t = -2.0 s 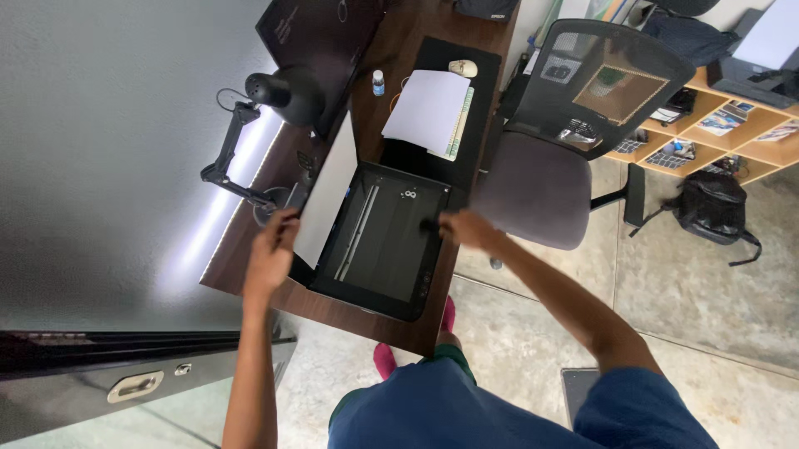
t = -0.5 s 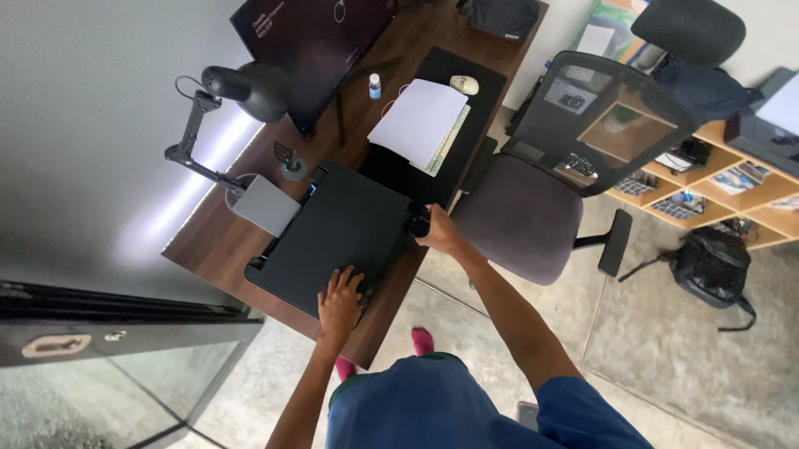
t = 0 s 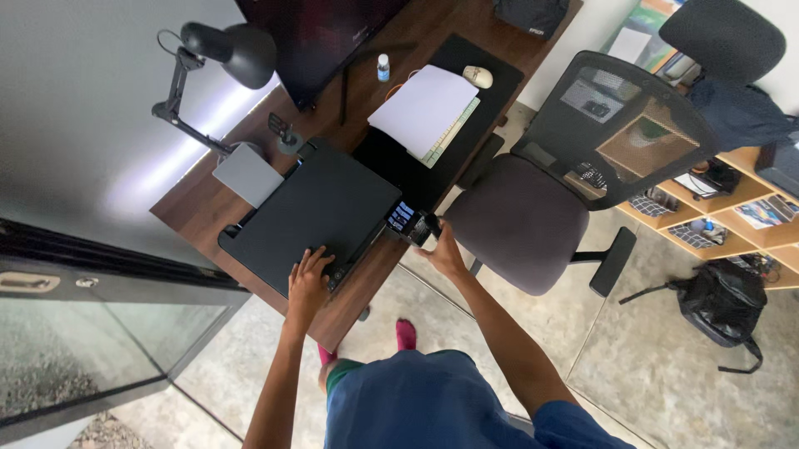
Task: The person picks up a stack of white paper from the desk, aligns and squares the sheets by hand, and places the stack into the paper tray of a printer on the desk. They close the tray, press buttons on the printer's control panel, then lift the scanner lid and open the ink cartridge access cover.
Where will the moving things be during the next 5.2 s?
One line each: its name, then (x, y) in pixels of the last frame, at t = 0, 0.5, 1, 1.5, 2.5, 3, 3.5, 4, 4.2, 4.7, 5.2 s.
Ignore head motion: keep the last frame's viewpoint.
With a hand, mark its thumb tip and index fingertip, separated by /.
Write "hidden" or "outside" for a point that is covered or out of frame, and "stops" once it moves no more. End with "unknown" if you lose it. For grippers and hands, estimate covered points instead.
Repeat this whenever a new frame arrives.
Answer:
small black cleaning brush: (432, 226) (413, 221) (403, 219) (428, 215) (416, 211) (370, 247) (342, 281) (397, 226) (354, 281) (426, 207) (419, 229)
left hand: (324, 277)/(331, 257) (325, 279)/(328, 258) (325, 279)/(328, 256) (326, 278)/(329, 256) (326, 279)/(329, 256) (299, 276)/(299, 257) (280, 272)/(293, 261) (274, 268)/(291, 260) (283, 269)/(294, 261) (299, 270)/(304, 261) (304, 269)/(309, 261)
right hand: (414, 248)/(439, 219) (420, 223)/(424, 216) (399, 219)/(404, 213) (420, 219)/(427, 212) (410, 209)/(413, 207) (375, 247)/(378, 241) (341, 286)/(341, 277) (393, 233)/(396, 223) (367, 291)/(365, 275) (426, 210)/(432, 201) (425, 234)/(426, 225)

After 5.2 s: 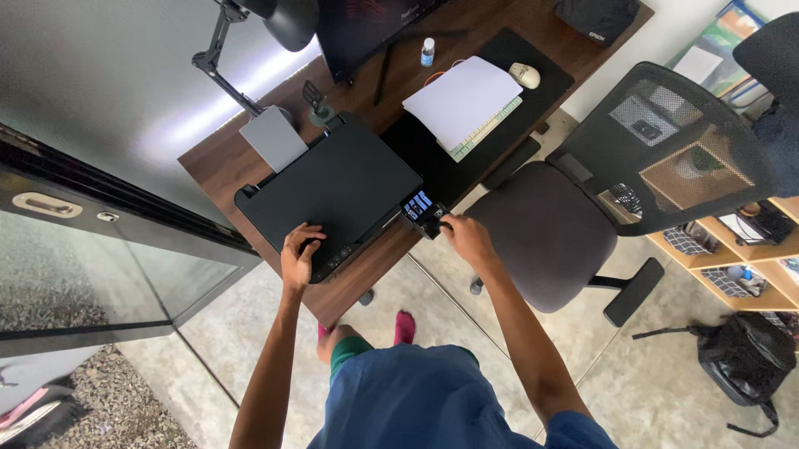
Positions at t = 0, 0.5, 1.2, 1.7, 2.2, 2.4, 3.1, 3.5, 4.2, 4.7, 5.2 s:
small black cleaning brush: (436, 222) (458, 221) (465, 204) (435, 173) (436, 165) (446, 171) (395, 202) (363, 199) (343, 208) stops
left hand: (316, 243)/(321, 236) (321, 243)/(324, 236) (323, 246)/(324, 241) (324, 244)/(324, 243) (324, 244)/(324, 243) (325, 244)/(325, 243) (379, 226)/(376, 224) (369, 215)/(361, 217) (327, 217)/(323, 211) (303, 218)/(311, 216) (303, 217)/(312, 215)
right hand: (441, 228)/(444, 219) (479, 216)/(468, 231) (442, 209)/(458, 206) (420, 192)/(430, 195) (422, 191)/(437, 193) (431, 197)/(449, 197) (401, 220)/(404, 214) (386, 238)/(393, 216) (425, 202)/(413, 199) (436, 208)/(428, 208) (430, 211)/(428, 209)

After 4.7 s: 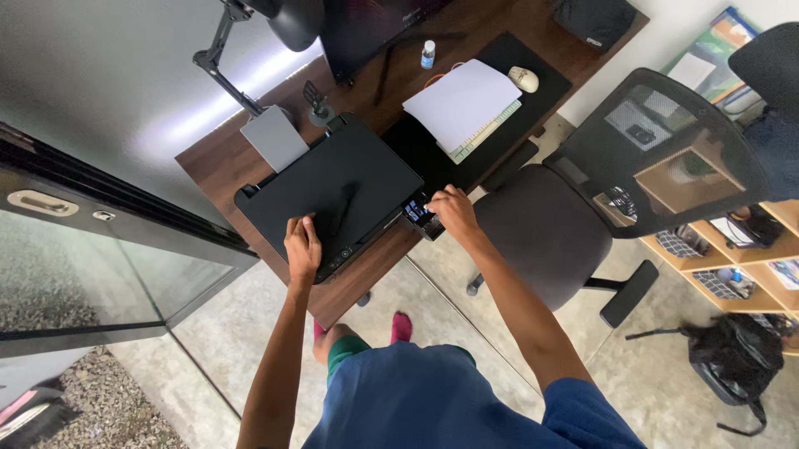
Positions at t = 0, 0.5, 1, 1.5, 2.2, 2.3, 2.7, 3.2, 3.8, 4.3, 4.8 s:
black printer output tray: hidden hidden hidden hidden hidden hidden hidden (384, 233) (385, 227) (381, 259) (376, 254)
right hand: (437, 209)/(429, 209) (431, 212)/(429, 210) (423, 204)/(412, 203) (438, 223)/(435, 222) (412, 209)/(412, 211) (418, 209)/(412, 211) (430, 225)/(429, 227) (428, 228)/(429, 224) (377, 232)/(380, 243) (389, 251)/(389, 259) (382, 254)/(379, 256)

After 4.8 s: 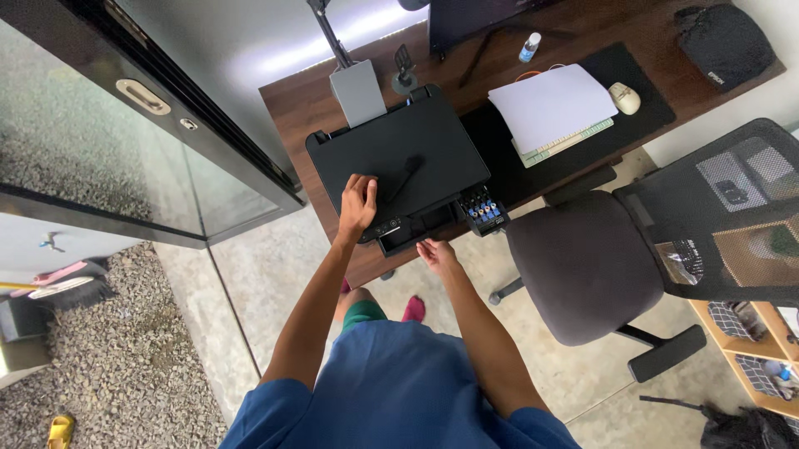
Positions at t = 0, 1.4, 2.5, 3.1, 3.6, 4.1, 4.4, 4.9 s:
black printer output tray: (419, 231) (425, 236) (432, 216) (430, 216) (430, 216) hidden hidden hidden
right hand: (425, 233)/(421, 234) (432, 243)/(434, 240) (425, 219)/(427, 225) (484, 224)/(488, 220) (482, 224)/(487, 223) (467, 200)/(473, 199) (484, 198)/(488, 197) (487, 223)/(493, 220)

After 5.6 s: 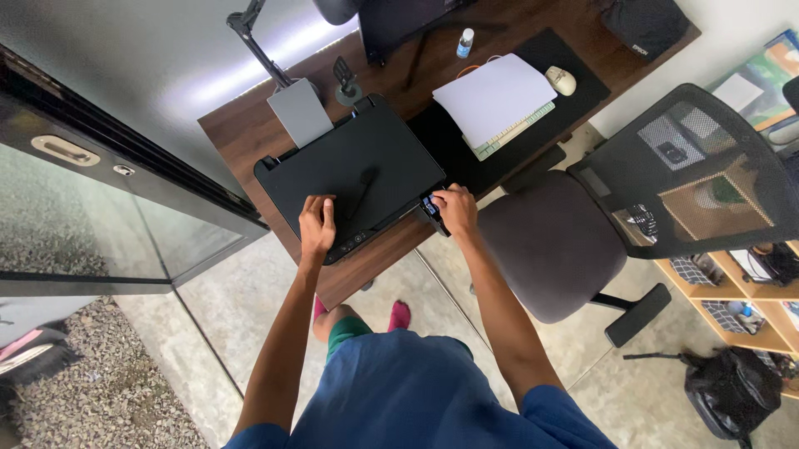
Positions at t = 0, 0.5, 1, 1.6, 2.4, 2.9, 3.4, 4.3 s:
left hand: (327, 197)/(332, 197) (328, 197)/(333, 196) (328, 197)/(333, 197) (328, 198)/(333, 198) (329, 198)/(334, 196) (328, 198)/(333, 197) (327, 197)/(333, 197) (373, 208)/(362, 201)
right hand: (435, 198)/(435, 193) (447, 208)/(431, 196) (454, 218)/(460, 214) (453, 210)/(443, 194) (458, 216)/(463, 211) (457, 213)/(463, 210) (452, 198)/(442, 186) (383, 213)/(381, 214)

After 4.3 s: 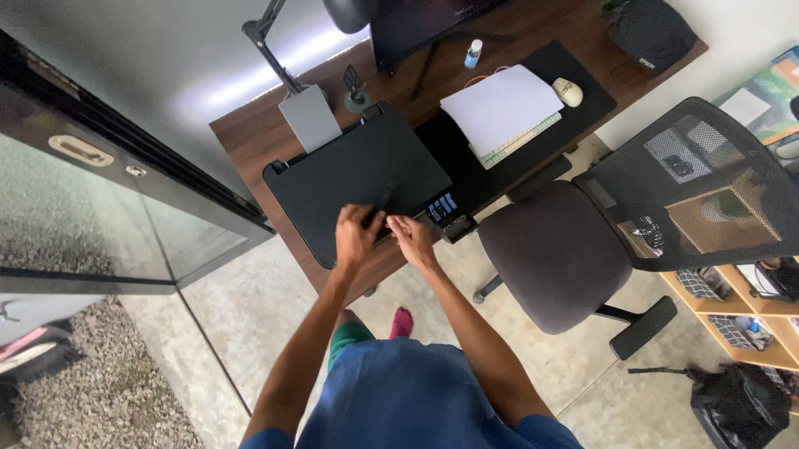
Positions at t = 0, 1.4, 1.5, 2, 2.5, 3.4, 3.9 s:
small black cleaning brush: (377, 210) (462, 199) (473, 196) (469, 187) (464, 186) (455, 184) hidden
black ink tank cover: (458, 227) (445, 206) stops
left hand: (381, 213)/(370, 205) (343, 211)/(338, 194) (343, 210)/(337, 193) (344, 211)/(338, 192) (345, 213)/(337, 194) (335, 213)/(329, 196) (285, 107)/(269, 83)
right hand: (391, 217)/(389, 219) (436, 205)/(458, 189) (455, 196)/(470, 188) (461, 182)/(475, 173) (459, 195)/(472, 172) (364, 192)/(386, 165) (360, 202)/(387, 174)

